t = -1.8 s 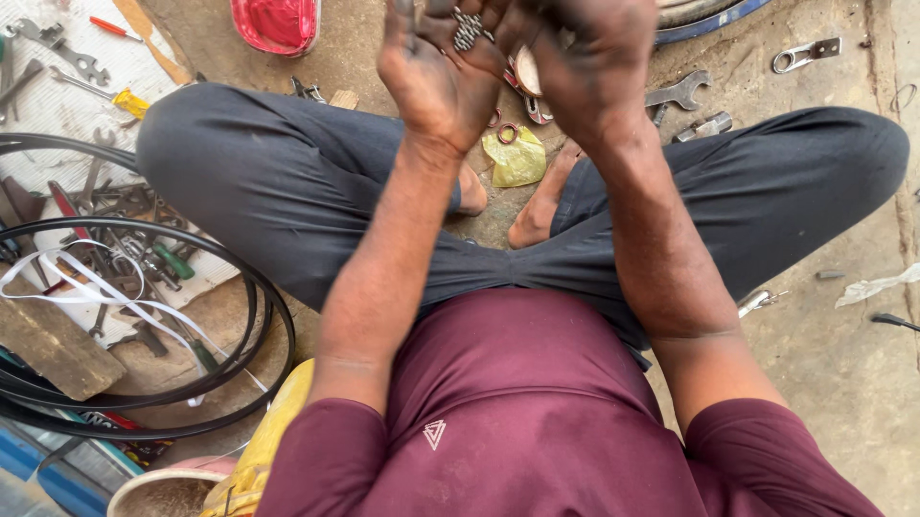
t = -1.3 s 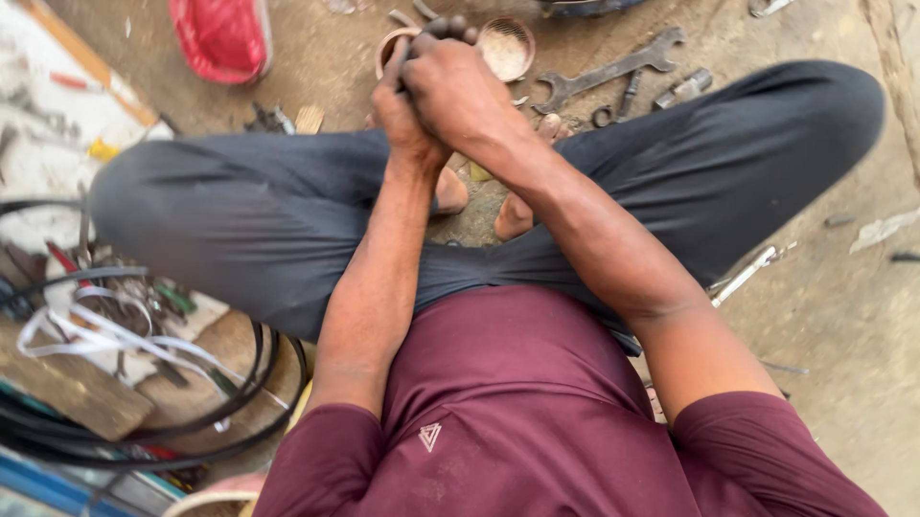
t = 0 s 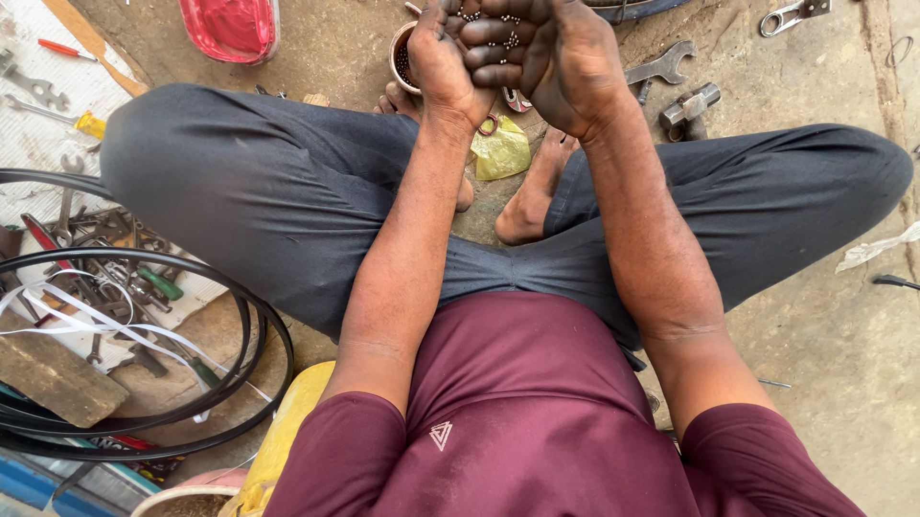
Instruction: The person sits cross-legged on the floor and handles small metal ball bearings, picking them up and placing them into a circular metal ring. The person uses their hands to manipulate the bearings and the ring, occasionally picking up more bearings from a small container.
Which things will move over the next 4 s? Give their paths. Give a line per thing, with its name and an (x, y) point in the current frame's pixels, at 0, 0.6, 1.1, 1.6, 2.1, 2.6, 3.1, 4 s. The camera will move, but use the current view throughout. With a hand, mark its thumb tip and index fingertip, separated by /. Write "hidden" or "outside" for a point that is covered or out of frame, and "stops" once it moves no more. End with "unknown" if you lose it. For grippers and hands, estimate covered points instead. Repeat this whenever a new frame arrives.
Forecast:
bunch of small steel ball bearings: (496, 27) (466, 15) (468, 14) (543, 77) (522, 57) (506, 47) (504, 50) (497, 56)
left hand: outside/(470, 8) outside outside outside outside/(416, 9) outside/(402, 21) outside/(405, 25) outside/(412, 11)
right hand: outside/(487, 6) (514, 27)/(495, 10) (518, 16)/(493, 9) (547, 14)/(526, 54) (532, 62)/(507, 24) (530, 24)/(495, 15) (519, 29)/(494, 23) (512, 61)/(487, 32)

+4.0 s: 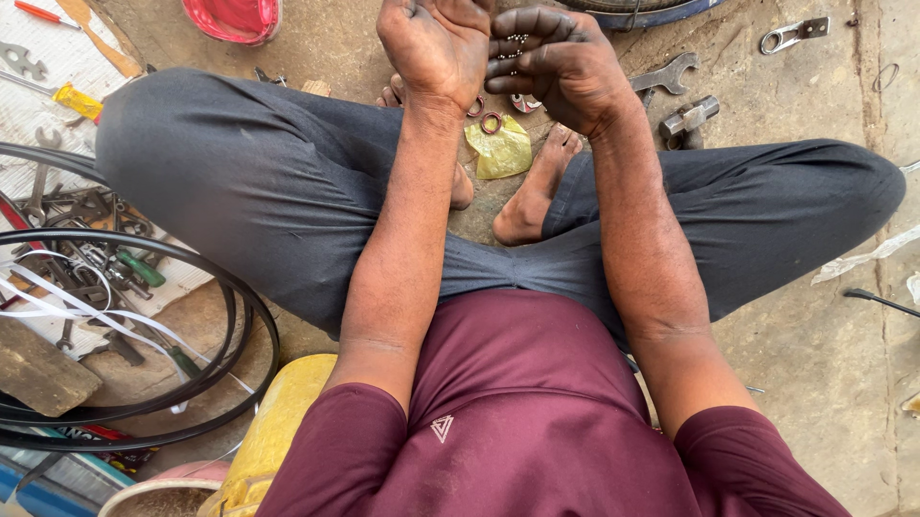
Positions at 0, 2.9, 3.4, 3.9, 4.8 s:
bunch of small steel ball bearings: (510, 47) (549, 75) (541, 63) stops
right hand: (525, 54)/(502, 22) (549, 39)/(537, 40) (554, 51)/(537, 37) (549, 35)/(534, 35) (553, 44)/(535, 30)

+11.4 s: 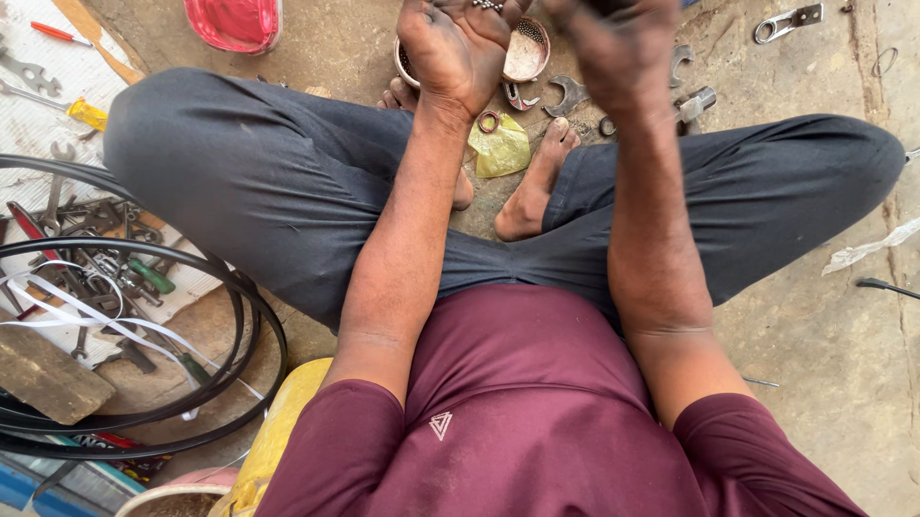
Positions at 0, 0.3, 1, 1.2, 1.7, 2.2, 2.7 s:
bunch of small steel ball bearings: hidden hidden hidden hidden (559, 8) (516, 51) (522, 43)

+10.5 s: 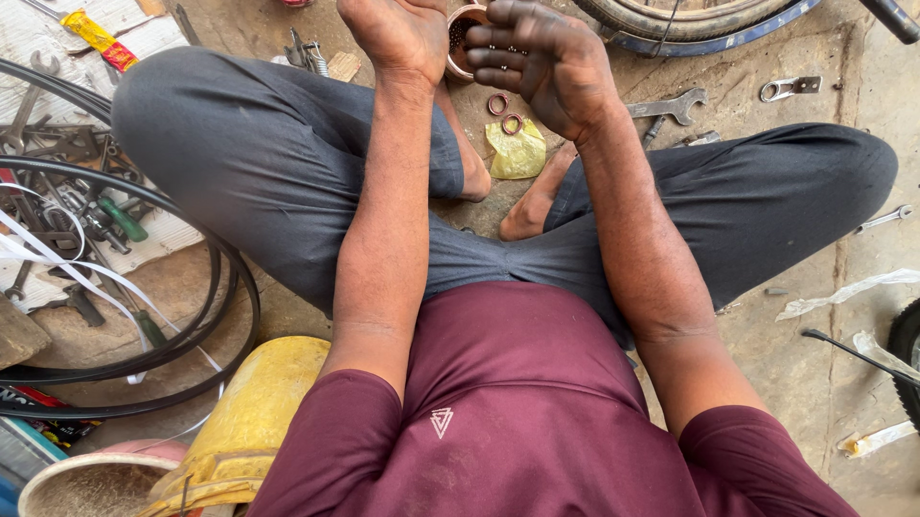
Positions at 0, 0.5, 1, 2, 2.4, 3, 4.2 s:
bunch of small steel ball bearings: (503, 55) (527, 32) (530, 25) (494, 29) hidden hidden hidden
right hand: (532, 33)/(495, 9) (525, 55)/(511, 7) (521, 40)/(516, 8) (523, 20)/(529, 10) (502, 14)/(492, 12) (598, 9)/(543, 10) (559, 72)/(583, 65)

